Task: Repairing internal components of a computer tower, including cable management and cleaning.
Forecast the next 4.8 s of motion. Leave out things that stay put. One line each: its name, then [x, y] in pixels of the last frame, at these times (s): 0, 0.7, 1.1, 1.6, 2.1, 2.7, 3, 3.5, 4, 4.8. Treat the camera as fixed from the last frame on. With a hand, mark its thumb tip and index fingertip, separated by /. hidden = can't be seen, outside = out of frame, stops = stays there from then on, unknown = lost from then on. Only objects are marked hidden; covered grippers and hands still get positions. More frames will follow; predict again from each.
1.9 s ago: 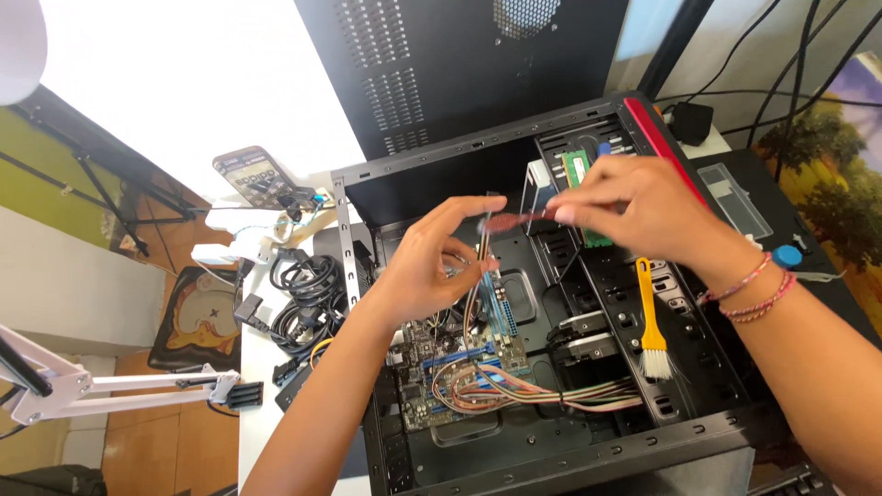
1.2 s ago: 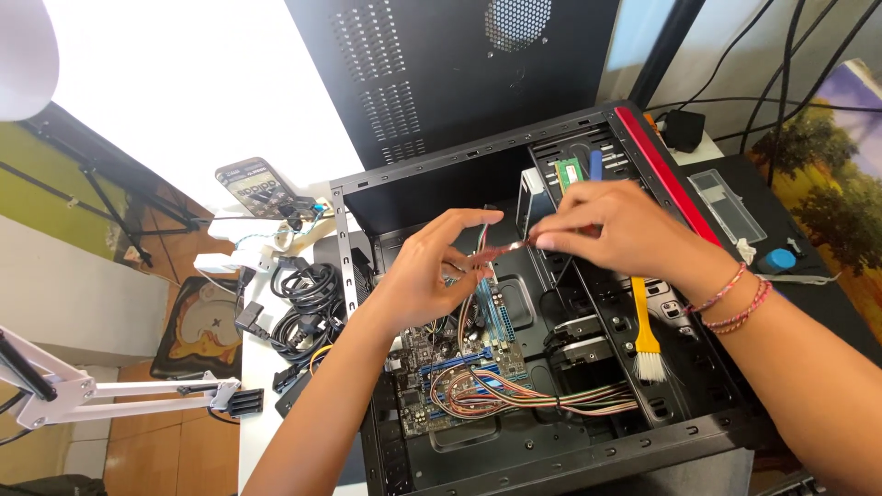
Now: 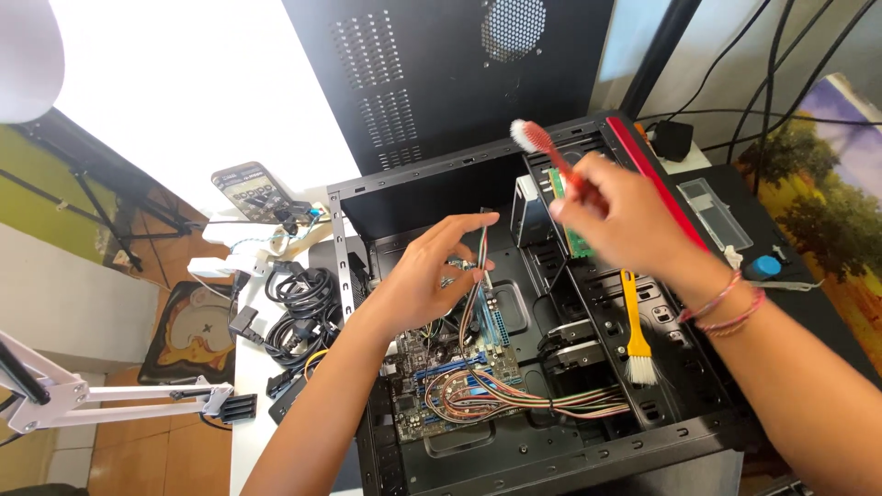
red toothbrush: [560, 164] [515, 204] [525, 191] [530, 184] [532, 227] [532, 223] [530, 226] [527, 219] [533, 232] [536, 236]
bundle of multicolored wires: [464, 320] [457, 319] [456, 318] [472, 330] [473, 328] [486, 327] [505, 322] [505, 319] [494, 324] [496, 323]
left hand: [480, 271]/[498, 215] [486, 276]/[504, 223] [488, 272]/[486, 210] [476, 246]/[477, 211] [457, 268]/[487, 218] [469, 287]/[481, 213] [482, 281]/[486, 214] [495, 282]/[491, 204] [488, 285]/[500, 212] [488, 286]/[493, 207]
right hand: [556, 210]/[577, 203] [491, 255]/[535, 246] [497, 242]/[544, 240] [553, 193]/[554, 202] [548, 229]/[537, 218] [551, 226]/[542, 215] [548, 228]/[538, 217] [545, 224]/[553, 211] [560, 230]/[551, 219] [563, 227]/[553, 217]

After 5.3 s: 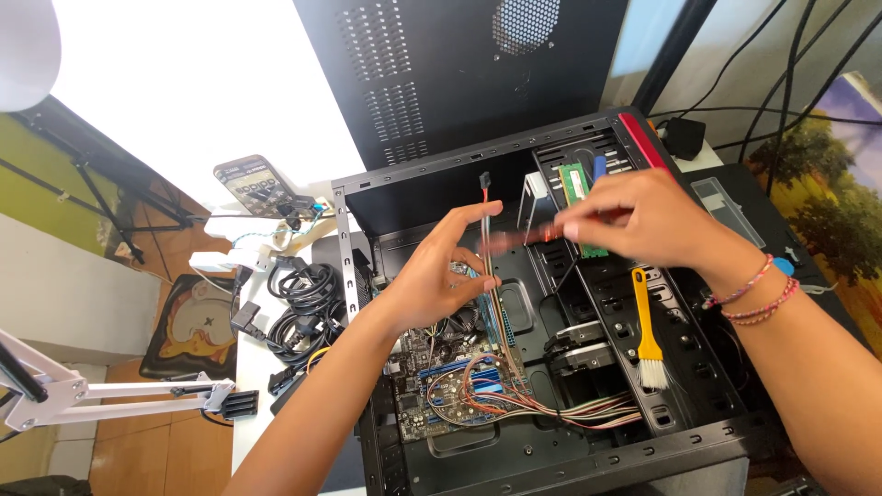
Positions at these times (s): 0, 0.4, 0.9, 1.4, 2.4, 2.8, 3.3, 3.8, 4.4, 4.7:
red toothbrush: [547, 233] [548, 234] [545, 239] [543, 247] [543, 251] [544, 235] [541, 246] [542, 239] [552, 245] [535, 255]
left hand: [493, 283]/[501, 204] [493, 284]/[500, 202] [491, 282]/[499, 202] [487, 281]/[502, 207] [484, 285]/[503, 211] [482, 282]/[501, 210] [483, 283]/[503, 214] [484, 284]/[501, 210] [483, 265]/[496, 210] [484, 257]/[484, 207]
right hand: [572, 230]/[560, 219] [572, 234]/[562, 225] [568, 238]/[560, 227] [566, 244]/[559, 232] [564, 247]/[557, 236] [563, 247]/[557, 238] [561, 250]/[555, 239] [562, 248]/[556, 236] [578, 238]/[571, 226] [557, 263]/[548, 248]

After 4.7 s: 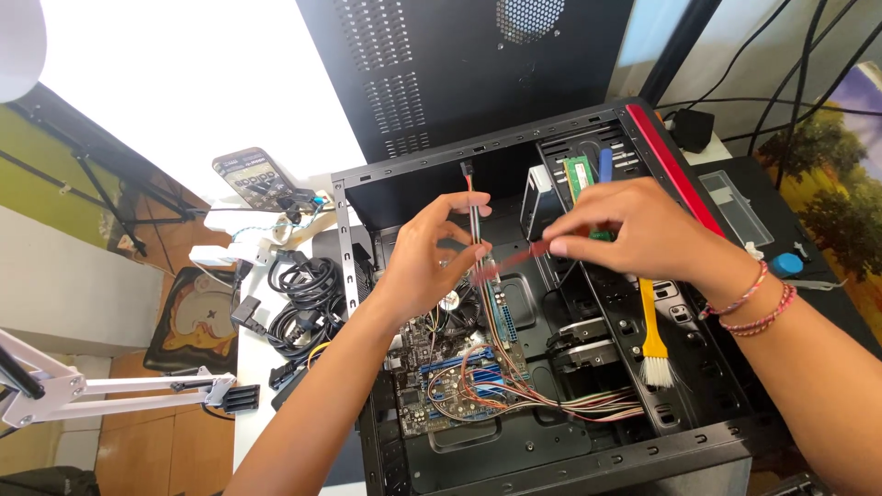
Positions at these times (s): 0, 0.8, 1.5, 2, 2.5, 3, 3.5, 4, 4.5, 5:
red toothbrush: [537, 249] [533, 251] [537, 259] [536, 267] [538, 259] [544, 268] [542, 265] [538, 265] [537, 258] [536, 254]
left hand: [486, 251]/[486, 200] [478, 244]/[480, 195] [485, 259]/[494, 214] [485, 251]/[493, 234] [482, 262]/[494, 243] [482, 269]/[495, 244] [484, 270]/[493, 245] [479, 268]/[492, 244] stops

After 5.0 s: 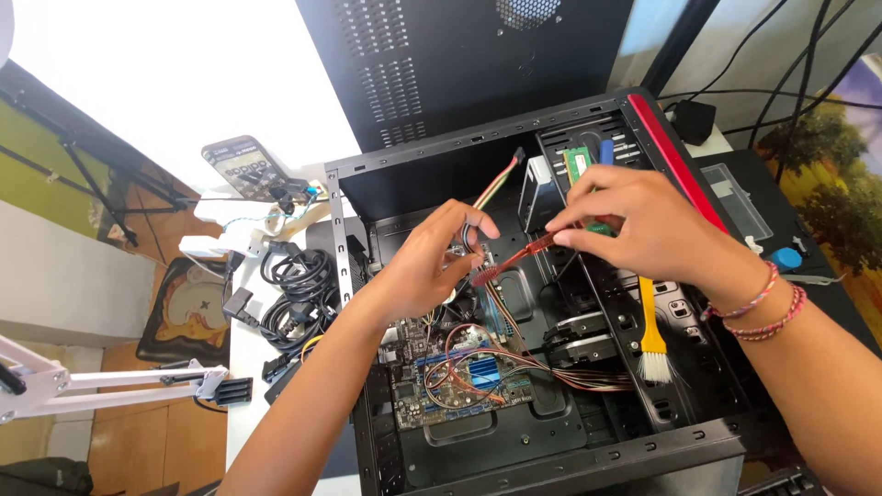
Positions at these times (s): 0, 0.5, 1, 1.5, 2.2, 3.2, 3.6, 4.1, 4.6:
red toothbrush: [537, 245] [542, 245] [559, 249] [562, 247] [555, 256] [548, 269] [546, 258] stops
bundle of multicolored wires: [502, 309] [502, 307] [494, 314] [499, 314] [518, 316] [515, 318] [518, 315] [515, 314] [511, 313]
left hand: [476, 258]/[492, 233] [476, 256]/[490, 234] [481, 289]/[491, 255] [471, 287]/[463, 272] [493, 290]/[491, 284] [482, 285]/[488, 274] [482, 279]/[488, 271] stops
right hand: [559, 252]/[552, 238] [563, 250]/[557, 239] [583, 245]/[583, 231] [580, 249]/[584, 233] [570, 256]/[570, 243] [566, 260]/[560, 246] stops

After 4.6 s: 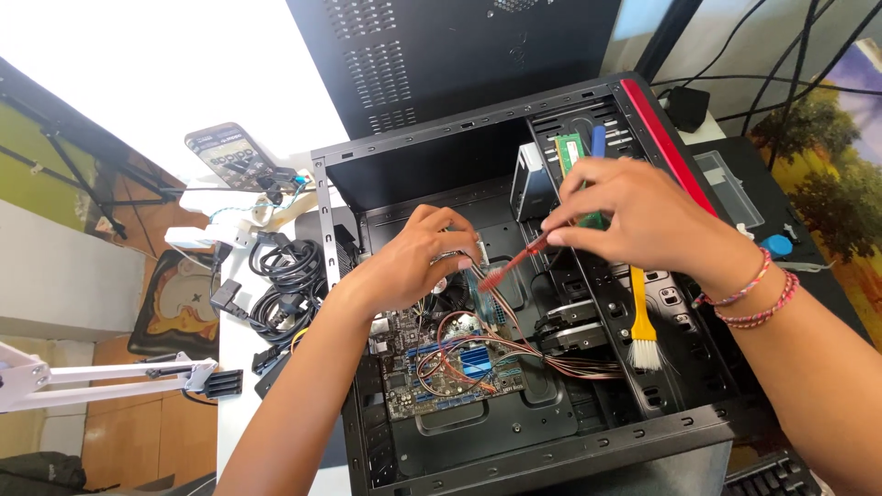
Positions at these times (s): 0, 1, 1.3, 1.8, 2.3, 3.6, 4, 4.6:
red toothbrush: [536, 245] [537, 265] [537, 261] [542, 281] [546, 290] [544, 291] [534, 265] [533, 259]
right hand: [557, 255]/[551, 240] [553, 264]/[555, 252] [554, 267]/[556, 255] [549, 277]/[556, 263] [551, 282]/[554, 268] [550, 283]/[553, 268] [553, 273]/[556, 258] [548, 258]/[546, 242]

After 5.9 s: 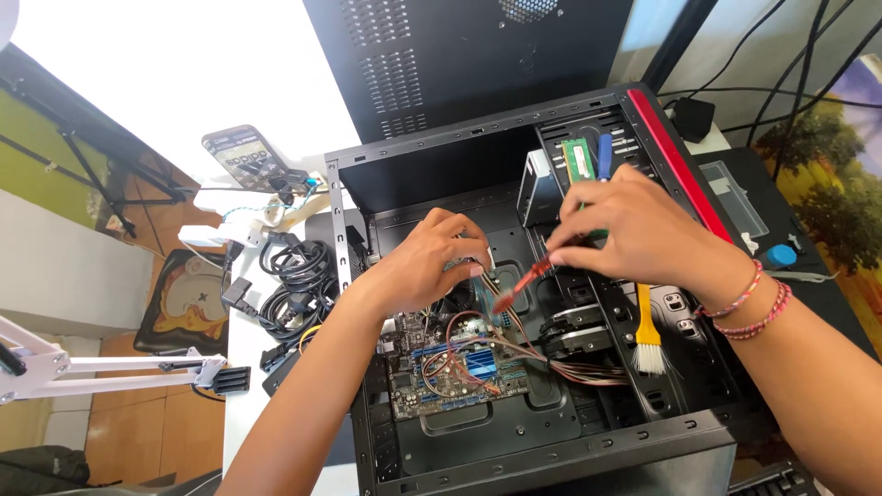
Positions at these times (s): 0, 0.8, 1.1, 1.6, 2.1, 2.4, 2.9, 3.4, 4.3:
red toothbrush: [540, 267] [541, 265] [537, 251] [539, 256] [545, 270] [540, 270] [551, 293] [540, 281] [542, 284]
right hand: [551, 261]/[552, 247] [553, 262]/[552, 248] [553, 257]/[554, 240] [554, 260]/[557, 243] [556, 268]/[561, 251] [555, 270]/[556, 256] [556, 284]/[557, 271] stops

